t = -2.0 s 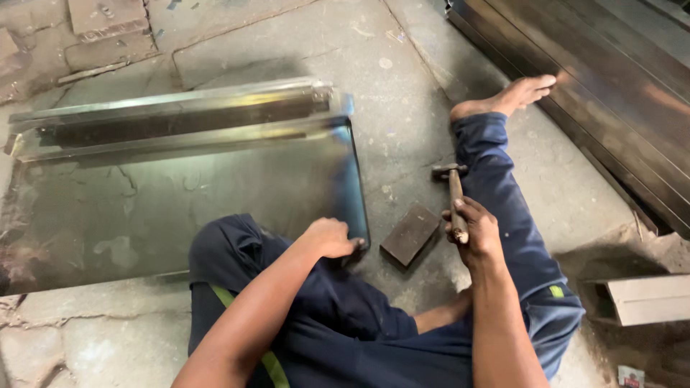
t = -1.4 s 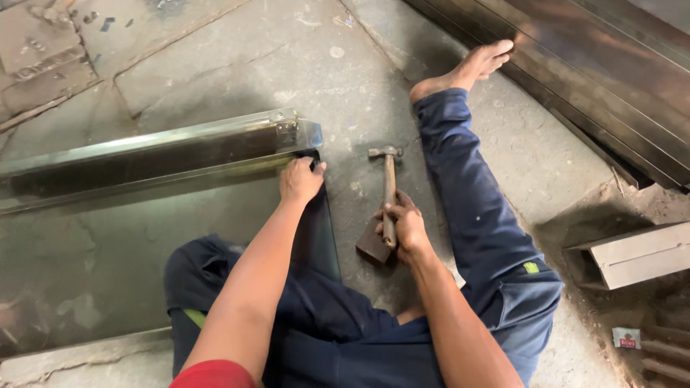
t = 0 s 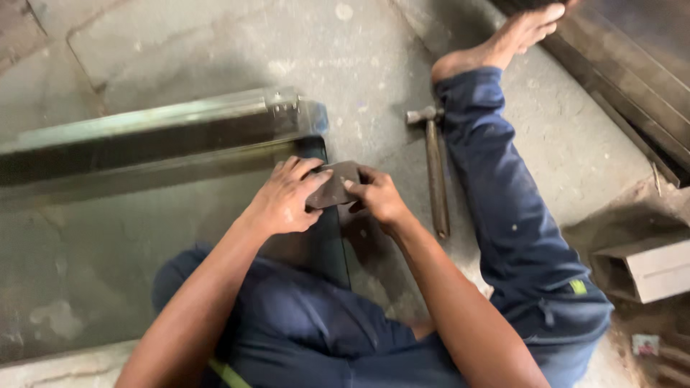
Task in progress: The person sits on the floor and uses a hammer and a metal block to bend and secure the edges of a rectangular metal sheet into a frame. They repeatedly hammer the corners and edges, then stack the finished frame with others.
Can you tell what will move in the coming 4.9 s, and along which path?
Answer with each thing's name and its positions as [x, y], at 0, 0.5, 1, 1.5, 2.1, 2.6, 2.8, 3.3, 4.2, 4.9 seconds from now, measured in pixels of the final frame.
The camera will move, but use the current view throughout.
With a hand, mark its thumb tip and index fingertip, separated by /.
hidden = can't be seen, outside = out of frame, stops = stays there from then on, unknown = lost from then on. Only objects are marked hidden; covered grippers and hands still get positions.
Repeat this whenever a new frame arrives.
rusty metal block: [333, 185] [290, 114] [290, 114] [292, 115] [291, 110] [291, 111] [290, 111] [292, 112] [292, 116] [286, 111]
left hand: [319, 215]/[330, 176] [275, 143]/[289, 117] [280, 142]/[280, 105] [285, 143]/[281, 108] stops
right hand: [348, 182]/[344, 177] [335, 113]/[324, 102] [335, 114]/[329, 104] [338, 118]/[333, 106] [342, 117]/[333, 102] [333, 113]/[326, 107] [333, 116]/[325, 110] [334, 116]/[324, 110] [336, 116]/[324, 111] [314, 103]/[321, 103]

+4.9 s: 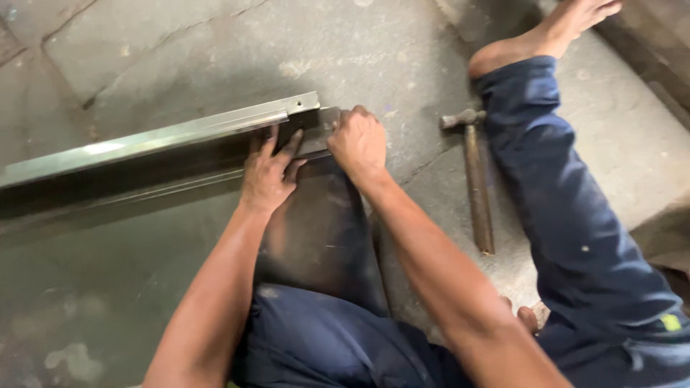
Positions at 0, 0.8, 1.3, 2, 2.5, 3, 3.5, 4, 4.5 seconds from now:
wooden-handled hammer: [475, 179] [428, 165] [386, 170] [387, 194] [387, 171] [379, 168] [394, 191] [492, 221] [425, 208]
rusty metal block: [306, 134] [309, 132] [307, 136] [309, 139] [305, 138] [310, 134] [303, 149] [398, 194] [474, 206]
left hand: [304, 161]/[302, 131] [303, 158]/[301, 131] [303, 158]/[303, 130] [302, 163]/[301, 136] [300, 164]/[296, 137] [305, 167]/[300, 138] [304, 180]/[295, 153] [390, 201]/[382, 220] [343, 225]/[303, 195]
right hand: [336, 121]/[344, 119] [419, 154]/[436, 123] [373, 150]/[386, 119] [374, 180]/[389, 149] [369, 161]/[384, 131] [371, 155]/[387, 125] [378, 179]/[385, 142] [487, 198]/[497, 155] [420, 185]/[428, 151]

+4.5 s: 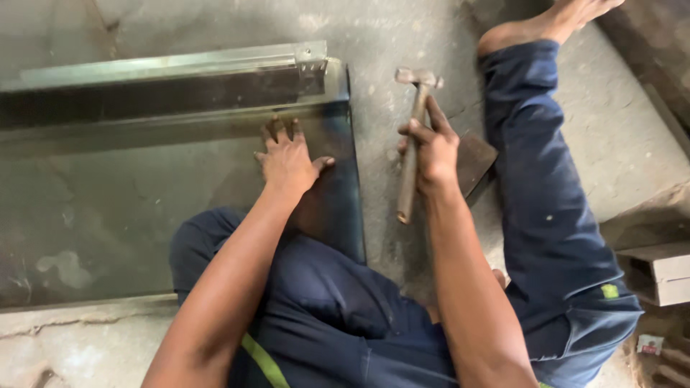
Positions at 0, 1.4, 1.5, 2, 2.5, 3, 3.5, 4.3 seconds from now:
wooden-handled hammer: [413, 143] [384, 122] [381, 128] [379, 148] [383, 161] [380, 170] [382, 179] hidden
sheet metal panel with folded edges: [167, 183] [167, 183] [167, 183] [167, 183] [187, 184] [176, 185] [161, 183] [254, 60]
left hand: [335, 155]/[302, 120] [341, 137]/[318, 71] [343, 135]/[319, 69] [343, 132]/[319, 66] [352, 77]/[337, 85] [353, 73]/[339, 75] [161, 55]/[185, 78] outside
right hand: [413, 124]/[427, 96] [376, 106]/[394, 78] [378, 112]/[395, 82] [373, 127]/[392, 98] [381, 139]/[400, 114] [378, 142]/[397, 116] [391, 155]/[405, 142] [348, 213]/[385, 177]

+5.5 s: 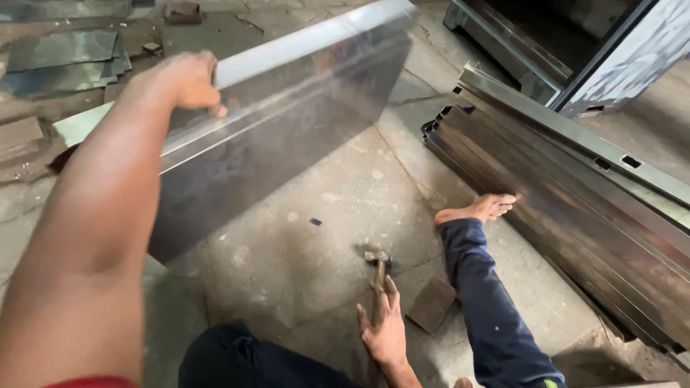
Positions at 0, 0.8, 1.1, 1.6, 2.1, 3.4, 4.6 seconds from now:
sheet metal panel with folded edges: [264, 140] [163, 200] [190, 199] [152, 196] [189, 194] [182, 189] [206, 179]
right hand: [360, 308]/[374, 282] [311, 202]/[320, 159] [295, 210]/[306, 165] [318, 204]/[320, 162] [363, 151]/[378, 101] [327, 137]/[312, 75] [216, 155]/[199, 94]

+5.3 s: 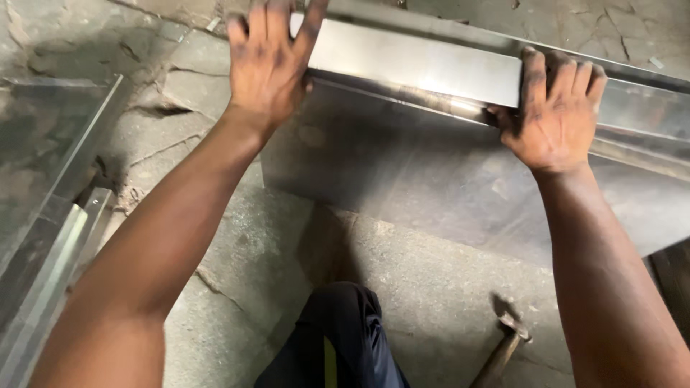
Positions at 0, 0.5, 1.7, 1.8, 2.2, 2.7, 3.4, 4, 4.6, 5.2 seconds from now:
sheet metal panel with folded edges: [469, 151] [486, 186] [484, 181] [487, 176] [425, 163] [417, 146] [405, 142] [409, 173] [416, 170] [434, 165]
left hand: [310, 81]/outside [391, 153]/[389, 51] [459, 155]/[475, 72] [490, 163]/[506, 81] [371, 112]/[376, 37] [501, 160]/[532, 80] [528, 156]/[546, 80] [524, 172]/[551, 100] [376, 114]/[356, 35] [195, 83]/[159, 80]
right hand: [500, 119]/[539, 61] [494, 158]/[530, 78] [522, 168]/[583, 111] [521, 169]/[581, 112] [549, 184]/[628, 130] [566, 192]/[647, 144] [446, 383]/[464, 360] [444, 376]/[453, 366] [457, 354]/[466, 339] [457, 139]/[516, 79]

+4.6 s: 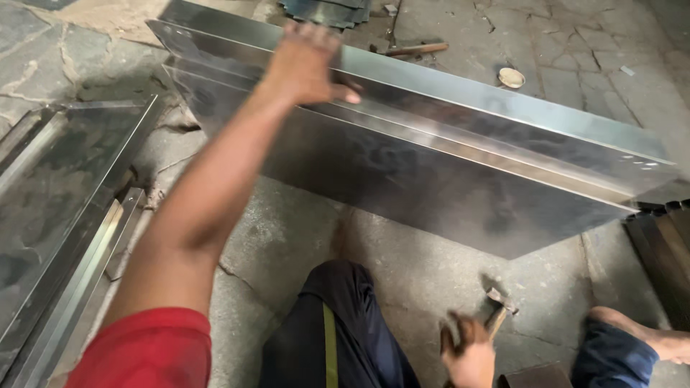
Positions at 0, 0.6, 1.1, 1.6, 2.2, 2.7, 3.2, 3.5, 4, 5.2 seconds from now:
sheet metal panel with folded edges: [394, 151] [404, 141] [387, 149] [408, 129] [402, 132] [414, 125] [395, 137] [410, 143] [416, 148] [389, 140]
left hand: [355, 105]/[336, 43] [209, 88]/[180, 87] [225, 123]/[236, 129] [252, 106]/[250, 118] [292, 114]/[244, 39] [321, 98]/[314, 22] [314, 114]/[317, 40] [448, 150]/[478, 71] [453, 142]/[471, 72] [419, 119]/[416, 73]
right hand: [445, 321]/[453, 307] [418, 115]/[461, 66] [320, 96]/[354, 76] [369, 108]/[403, 43] [373, 115]/[396, 57] [385, 100]/[407, 39] [491, 153]/[545, 100] [531, 169]/[582, 112] [530, 153]/[585, 107] [423, 328]/[429, 320]

